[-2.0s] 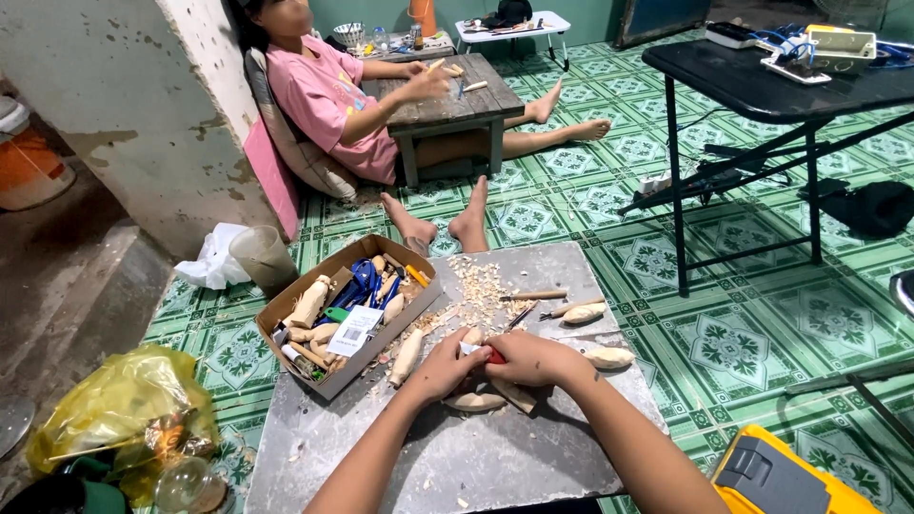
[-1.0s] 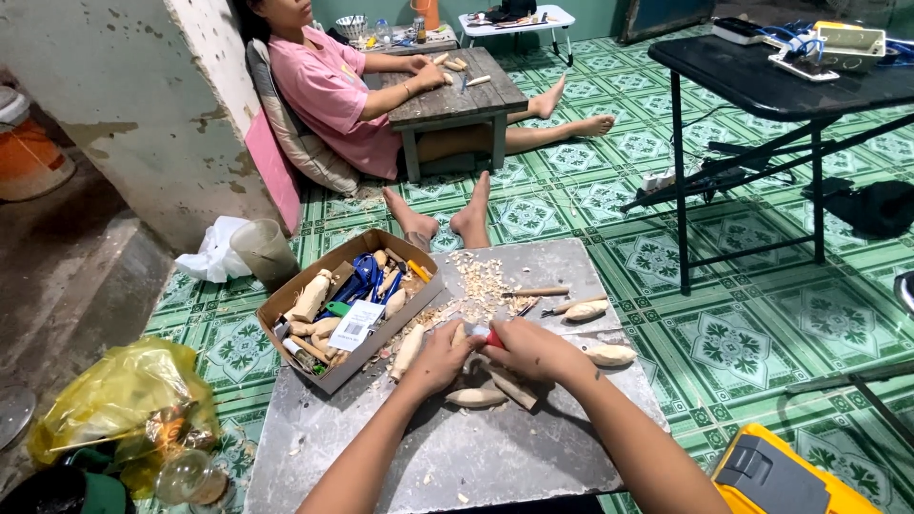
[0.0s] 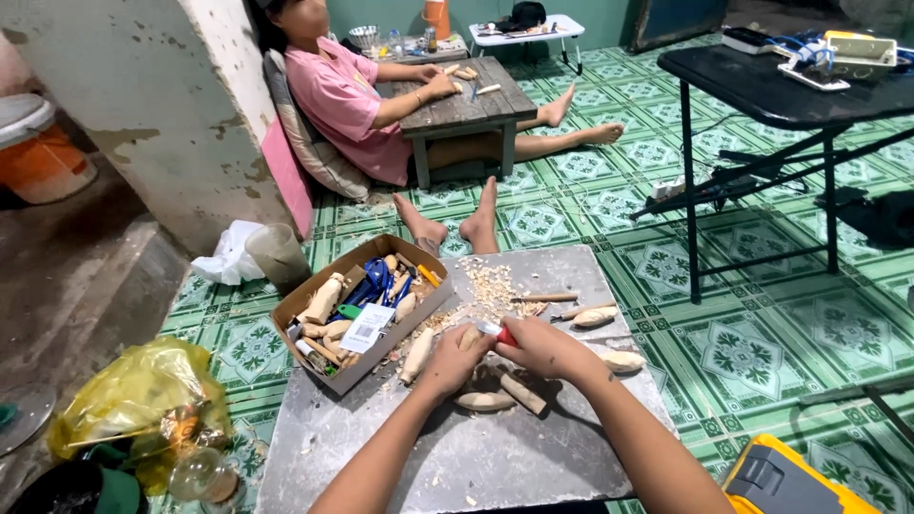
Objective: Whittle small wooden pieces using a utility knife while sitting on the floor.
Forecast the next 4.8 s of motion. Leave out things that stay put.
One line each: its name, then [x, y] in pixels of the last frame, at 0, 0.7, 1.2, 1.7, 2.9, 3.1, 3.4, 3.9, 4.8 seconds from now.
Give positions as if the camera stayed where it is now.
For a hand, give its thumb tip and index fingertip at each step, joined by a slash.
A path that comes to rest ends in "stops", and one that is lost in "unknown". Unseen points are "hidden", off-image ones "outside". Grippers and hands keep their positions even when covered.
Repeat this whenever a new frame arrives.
red utility knife: [501, 334] [503, 338] [512, 329] [509, 341] [488, 233] stops
small tapered wooden piece: [468, 338] [467, 334] [482, 339] [491, 371] [450, 240] stops
low worn gray table: [471, 383] [471, 383] [471, 383] [471, 383] [462, 318] [458, 291] [456, 260] [452, 233] [452, 230]
left hand: [494, 336]/[478, 350] [493, 338]/[474, 348] [495, 342]/[479, 350] [490, 387]/[472, 375] [434, 390]/[423, 375] [431, 356]/[420, 339] [428, 321]/[417, 311] [423, 296]/[413, 288] [394, 276]/[390, 263]
right hand: [496, 348]/[510, 344] [492, 354]/[506, 349] [498, 344]/[512, 334] [500, 352]/[511, 349] [506, 368]/[511, 378] [494, 334]/[499, 342] [483, 305]/[488, 307] [478, 277]/[483, 279] [478, 280]/[482, 281]

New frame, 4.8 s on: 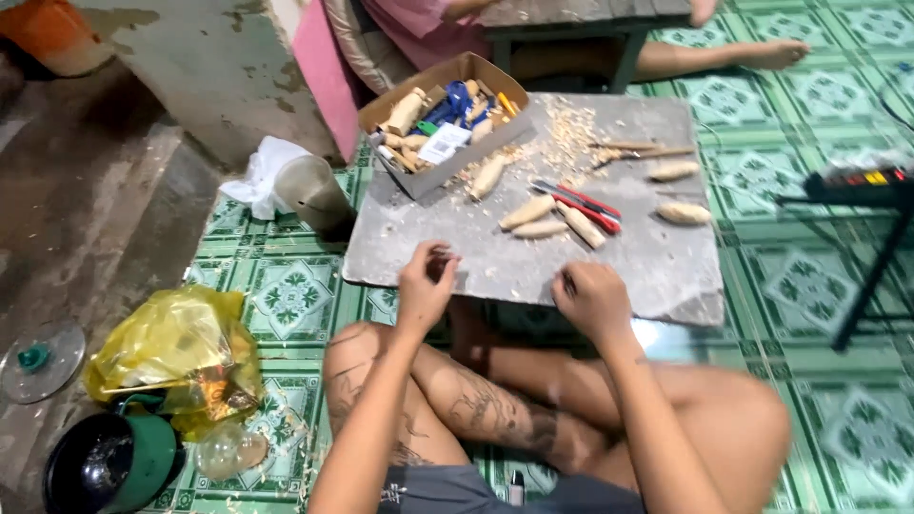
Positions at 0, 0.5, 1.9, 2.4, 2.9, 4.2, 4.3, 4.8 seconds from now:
translucent plastic pitcher: [316, 197] [316, 197] [275, 275] [293, 380] [400, 368] [515, 301] [515, 301] [527, 332]
left hand: [453, 262]/[449, 246] [311, 252]/[293, 237] [289, 317]/[265, 319] [291, 435]/[264, 443] [361, 399]/[357, 418] [491, 349]/[503, 313] [495, 350]/[503, 315] [460, 375]/[489, 336]
right hand: [561, 278]/[567, 281] [567, 298]/[570, 306] [606, 313]/[604, 307] [398, 422]/[377, 377] [398, 443]/[382, 427] [433, 152]/[419, 138] [425, 166]/[405, 155] [379, 263]/[336, 272]

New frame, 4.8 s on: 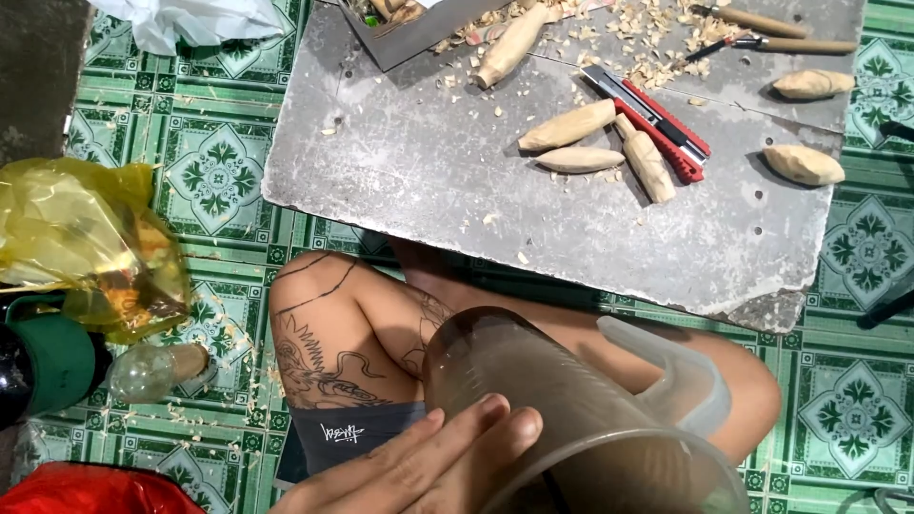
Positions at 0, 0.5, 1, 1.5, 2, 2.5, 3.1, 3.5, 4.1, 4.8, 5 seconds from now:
red utility knife: [650, 120] [650, 120] [650, 120] [650, 120] [650, 120] [650, 120] [650, 120] [650, 120] [650, 120] [650, 120] [673, 132]
translucent plastic pitcher: [571, 425] [570, 421] [499, 417] [194, 239] [136, 179] [185, 202] [211, 181] [201, 185] [194, 179] [195, 170] [194, 161]
left hand: [448, 484]/[502, 409] [453, 476]/[504, 407] [414, 505]/[431, 336] [205, 345]/[146, 341] [135, 245]/[72, 246] [183, 237]/[143, 238] [214, 197]/[189, 204] [212, 198]/[184, 202] [208, 191]/[182, 207] [218, 191]/[135, 164] [356, 173]/[342, 158]

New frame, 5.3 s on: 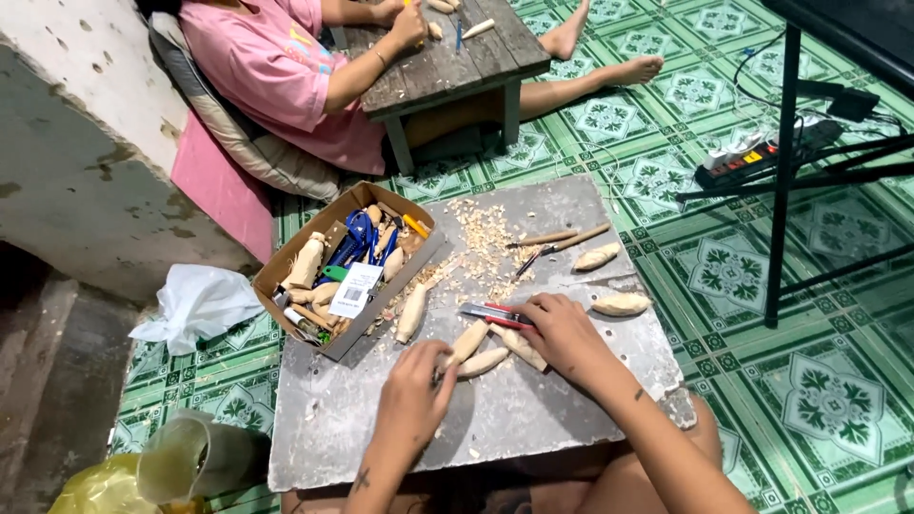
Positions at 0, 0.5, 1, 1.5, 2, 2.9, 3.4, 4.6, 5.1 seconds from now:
red utility knife: [503, 314] [511, 278] [488, 236] [484, 265] [482, 282] [484, 277] [485, 272] [484, 284] [483, 286]
small tapered wooden piece: [467, 343] [466, 317] [452, 264] [446, 278] stops
left hand: [455, 371]/[452, 354] [476, 323]/[467, 310] [461, 257]/[453, 244] [462, 276]/[458, 273] [472, 281]/[465, 280] [473, 274]/[463, 279] [468, 264]/[458, 281] [474, 271]/[462, 266] [477, 276]/[463, 278]
right hand: [523, 330]/[511, 310] [530, 301]/[513, 261] [497, 254]/[487, 234] [479, 271]/[483, 261] [480, 291]/[484, 277] [479, 282]/[477, 262] [479, 277]/[474, 253] [480, 292]/[478, 273] [480, 294]/[479, 278]

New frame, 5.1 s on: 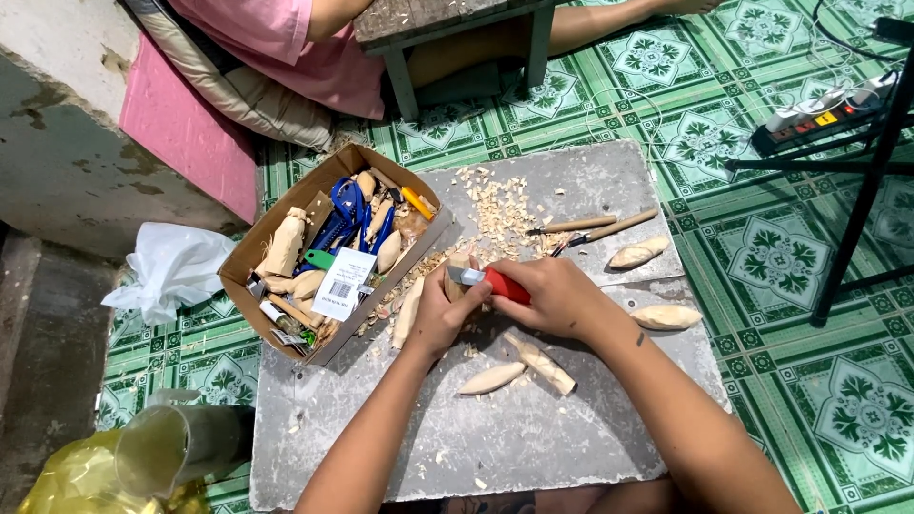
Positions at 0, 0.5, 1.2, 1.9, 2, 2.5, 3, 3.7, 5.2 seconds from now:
red utility knife: [498, 283] [499, 280] [505, 266] [500, 270] [500, 270] [500, 278] [500, 283] [504, 264] [501, 278]
left hand: [493, 281]/[476, 280] [497, 285]/[476, 282] [485, 266]/[467, 273] [479, 276]/[477, 261] [480, 279]/[471, 267] [473, 283]/[463, 282] [479, 288]/[472, 287] [484, 266]/[466, 285] [500, 287]/[483, 278]
right hand: [496, 301]/[495, 280] [498, 296]/[492, 269] [500, 284]/[499, 253] [497, 287]/[494, 259] [497, 288]/[494, 260] [498, 297]/[494, 270] [496, 300]/[493, 276] [500, 281]/[499, 249] [501, 295]/[493, 262]

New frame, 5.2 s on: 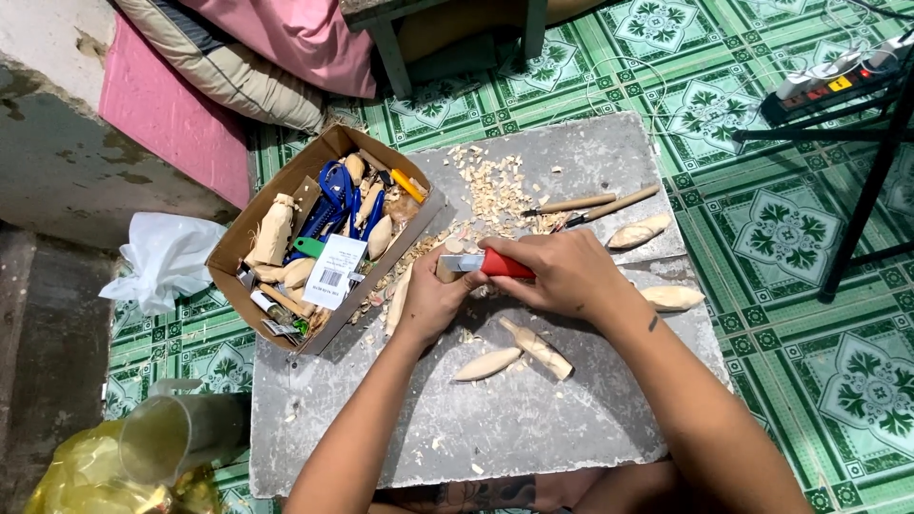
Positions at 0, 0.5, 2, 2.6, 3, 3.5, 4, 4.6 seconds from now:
small tapered wooden piece: [450, 264] [448, 259] [449, 260] [441, 255] [449, 255] [449, 257] [450, 241] [444, 236]
left hand: [494, 272]/[477, 262] [497, 263]/[473, 260] [487, 261]/[471, 259] [480, 254]/[458, 267] [469, 260]/[469, 243] [474, 270]/[466, 252] [478, 259]/[467, 257] [478, 236]/[462, 237]

